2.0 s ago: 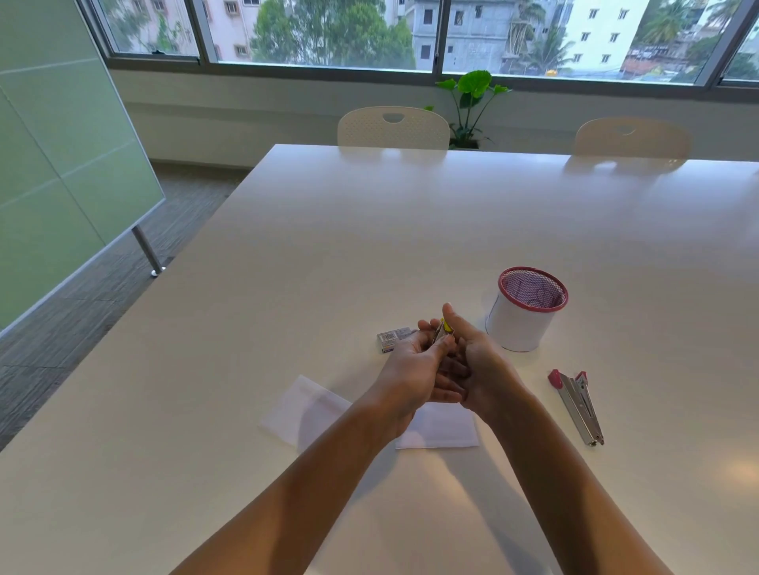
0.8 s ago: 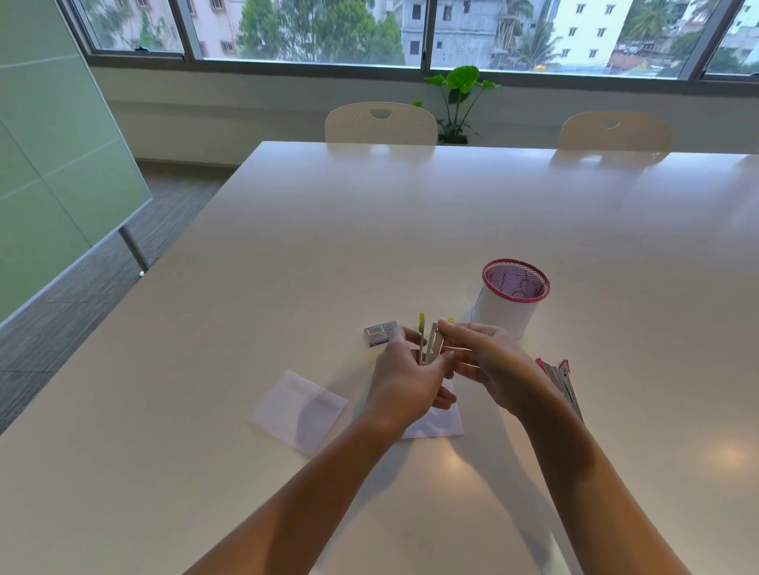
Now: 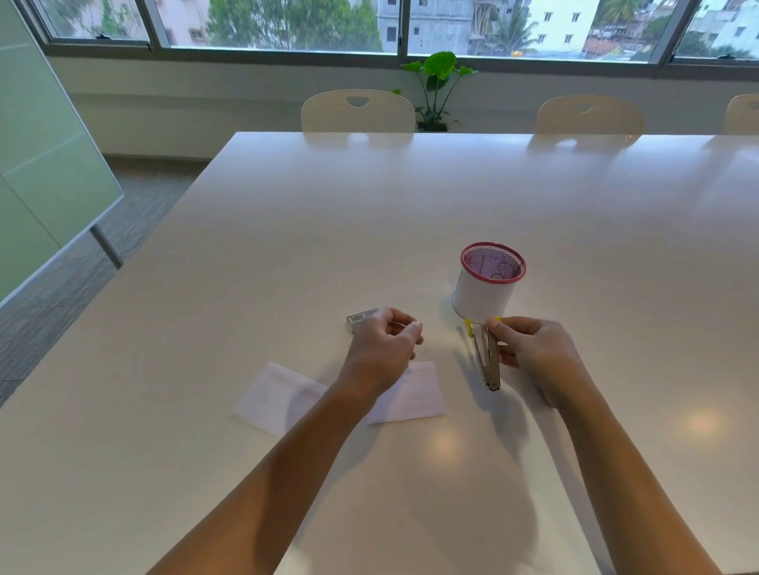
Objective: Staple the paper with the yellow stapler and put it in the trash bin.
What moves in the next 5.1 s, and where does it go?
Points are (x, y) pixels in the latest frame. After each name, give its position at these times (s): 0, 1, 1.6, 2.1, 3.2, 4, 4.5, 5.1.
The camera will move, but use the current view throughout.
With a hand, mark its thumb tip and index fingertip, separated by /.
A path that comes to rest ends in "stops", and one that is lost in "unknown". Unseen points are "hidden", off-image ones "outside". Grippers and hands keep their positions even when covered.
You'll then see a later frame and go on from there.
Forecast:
yellow stapler: (486, 353) (491, 370) (487, 367) (482, 356) (469, 339) (481, 314) (470, 321) (472, 340)
folded white paper: (409, 392) (409, 392) (407, 394) (412, 391) (410, 332) (418, 321) (419, 331) (415, 287)
left hand: (414, 321)/(419, 327) (347, 302)/(352, 304) (415, 403)/(399, 349) (415, 401)/(399, 376) (390, 298)/(415, 323) (408, 301)/(425, 300) (412, 299)/(436, 308) (411, 305)/(407, 302)
right hand: (487, 319)/(485, 327) (488, 336)/(492, 342) (484, 329)/(488, 335) (480, 316)/(474, 325) (430, 331)/(430, 318) (443, 303)/(446, 294) (425, 321)/(434, 317) (442, 319)/(446, 308)

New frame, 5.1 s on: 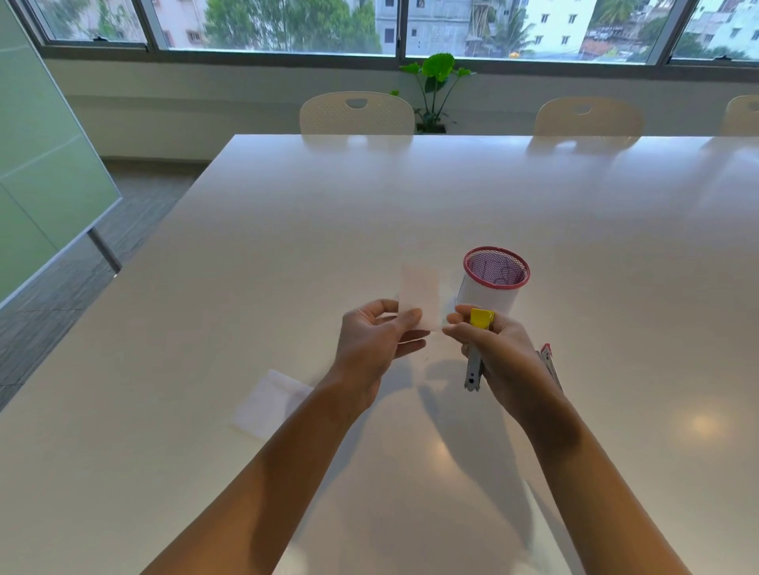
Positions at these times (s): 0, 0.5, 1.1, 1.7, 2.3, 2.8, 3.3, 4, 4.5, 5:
yellow stapler: (477, 347) (471, 337) (455, 357) (455, 362) (448, 369) (445, 370) (438, 366) (464, 368) (488, 363) (482, 361)
folded white paper: (420, 296) (419, 293) (421, 317) (424, 323) (422, 334) (420, 329) (422, 317) (415, 320) (413, 318) (406, 321)
left hand: (414, 312)/(410, 309) (415, 302)/(410, 306) (412, 322)/(412, 331) (418, 330)/(416, 335) (420, 336)/(417, 343) (442, 319)/(432, 340) (442, 319)/(443, 332) (399, 310)/(418, 327) (390, 310)/(409, 320) (384, 314)/(403, 321)
right hand: (445, 326)/(450, 314) (436, 329)/(447, 334) (426, 339)/(424, 347) (456, 320)/(434, 340) (439, 333)/(427, 356) (435, 326)/(420, 346) (435, 329)/(415, 343) (438, 336)/(441, 340) (459, 346)/(490, 346) (456, 347)/(494, 337)

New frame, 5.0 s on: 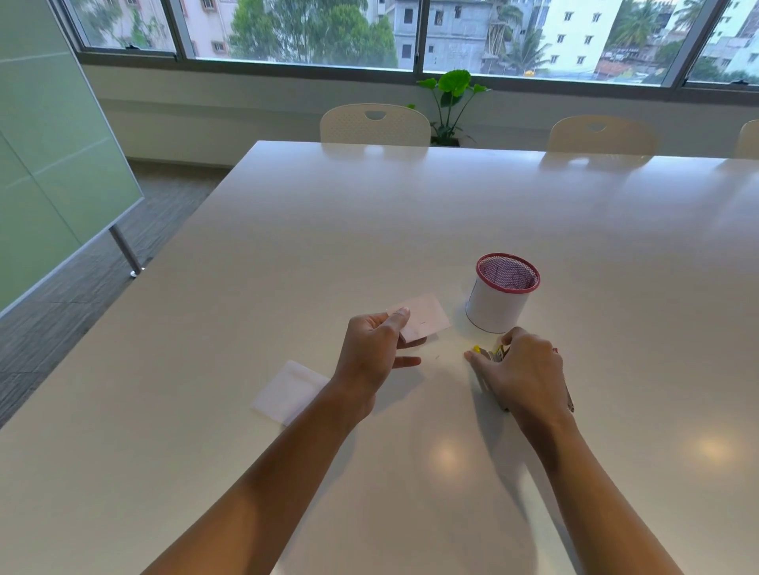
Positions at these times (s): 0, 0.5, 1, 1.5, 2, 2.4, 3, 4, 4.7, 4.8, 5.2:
folded white paper: (421, 318) (423, 328) (422, 329) (424, 332) (427, 331) (430, 334) (424, 336) (432, 321) (519, 268) (518, 269) (503, 274)
left hand: (400, 310)/(418, 318) (398, 313)/(415, 326) (395, 295)/(406, 308) (423, 320)/(424, 323) (414, 319)/(425, 324) (420, 322)/(428, 327) (418, 323)/(423, 325) (393, 311)/(411, 317) (400, 361)/(369, 307) stops
right hand: (467, 347)/(503, 340) (430, 346)/(427, 321) (435, 317)/(434, 310) (436, 322)/(430, 318) (441, 320)/(431, 318) (436, 324)/(429, 325) (435, 321)/(423, 326) (462, 310)/(451, 306) (538, 268)/(548, 245) (535, 270)/(544, 246) (517, 273)/(527, 255)

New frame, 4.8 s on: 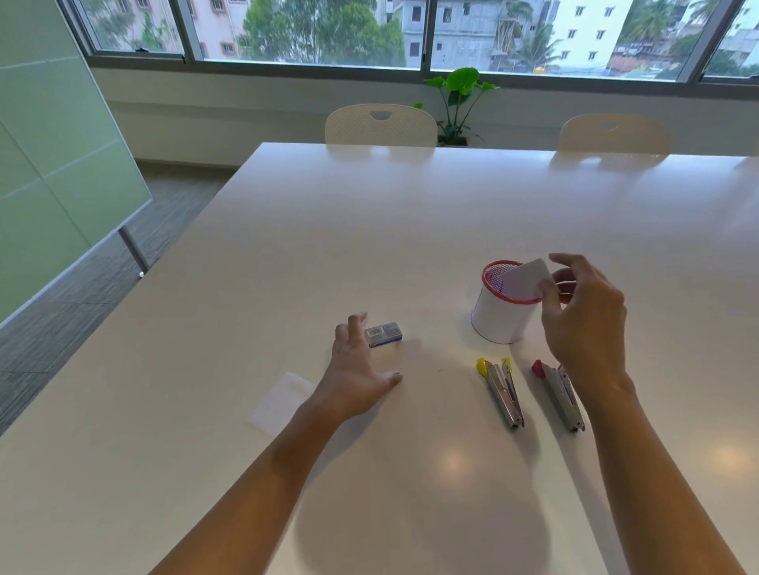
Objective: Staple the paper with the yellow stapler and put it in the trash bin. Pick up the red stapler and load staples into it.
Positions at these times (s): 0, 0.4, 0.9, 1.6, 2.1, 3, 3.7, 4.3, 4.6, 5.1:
folded white paper: (525, 280) (510, 285) (514, 294) stops
red stapler: (561, 396) (561, 396) (561, 396) (561, 396) (557, 376) (423, 360) (414, 362) (421, 375) (418, 369) (424, 328)
left hand: (401, 374)/(369, 315) (402, 375)/(368, 313) (401, 375)/(366, 316) (399, 376)/(371, 325) (399, 372)/(374, 325) (418, 329)/(415, 343) (404, 317)/(420, 338) (367, 319)/(385, 345) (368, 305)/(378, 328) (361, 313)/(373, 330)
right hand: (544, 279)/(553, 255) (524, 282)/(536, 263) (540, 288)/(542, 274) (540, 360)/(576, 342) (544, 380)/(568, 369) (411, 347)/(430, 328) (415, 327)/(408, 341) (449, 321)/(431, 338) (455, 308)/(437, 323) (476, 297)/(467, 286)

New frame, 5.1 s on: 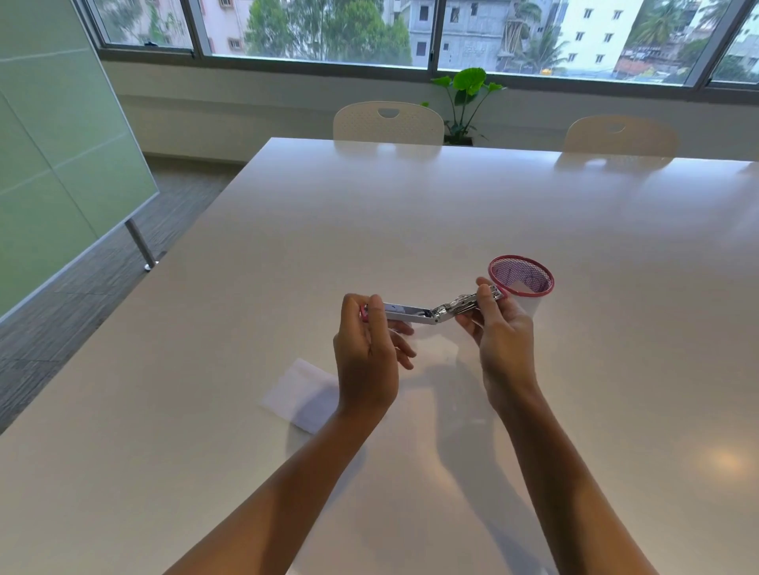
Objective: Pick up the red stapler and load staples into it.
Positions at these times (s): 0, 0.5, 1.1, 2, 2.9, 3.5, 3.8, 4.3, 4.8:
red stapler: (434, 314) (444, 340) (413, 391) (412, 394) (415, 401) (413, 408) (413, 404) (408, 391) (405, 395)
left hand: (373, 300)/(384, 317) (416, 328)/(441, 355) (398, 313)/(428, 340) (401, 316)/(430, 342) (403, 312)/(427, 336) (411, 324)/(429, 350) (413, 319)/(442, 356) (402, 302)/(429, 344) (409, 311)/(435, 342)
right hand: (484, 288)/(475, 278) (482, 277)/(479, 277) (423, 310)/(417, 300) (425, 330)/(414, 334) (407, 377)/(414, 337) (408, 383)/(418, 350) (430, 340)/(425, 333) (413, 362)/(436, 335) (412, 361)/(420, 340)

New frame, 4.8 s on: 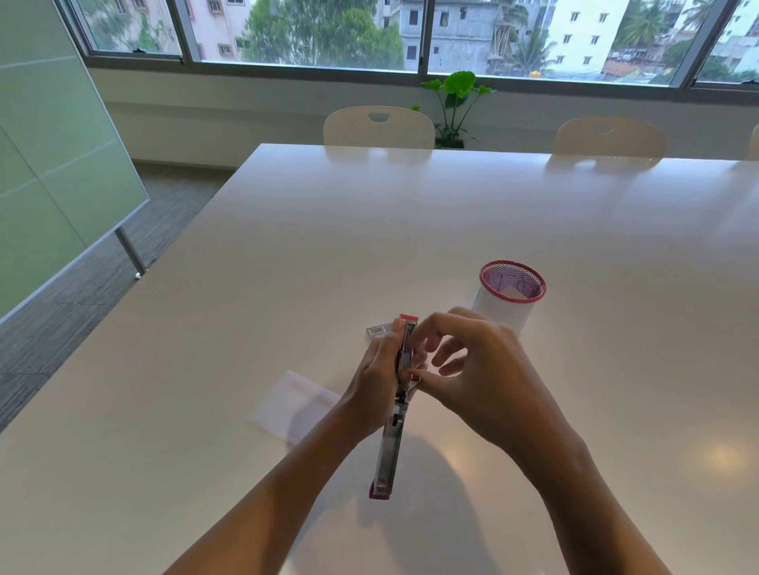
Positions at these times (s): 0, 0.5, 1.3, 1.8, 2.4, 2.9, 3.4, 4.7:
red stapler: (396, 408) (395, 418) (397, 414) (407, 419) (425, 429) (418, 436) stops
left hand: (399, 321)/(426, 352) (399, 329)/(425, 361) (390, 319)/(417, 355) (398, 334)/(405, 366) (426, 373)/(411, 367) (427, 389)/(411, 359) (378, 343)/(363, 317) (366, 342)/(362, 314)
right hand: (401, 374)/(410, 352) (405, 376)/(407, 369) (482, 293)/(476, 289) (502, 278)/(504, 267) (455, 285)/(455, 272) (428, 308)/(426, 300) (401, 328)/(404, 326) (382, 313)/(388, 312)

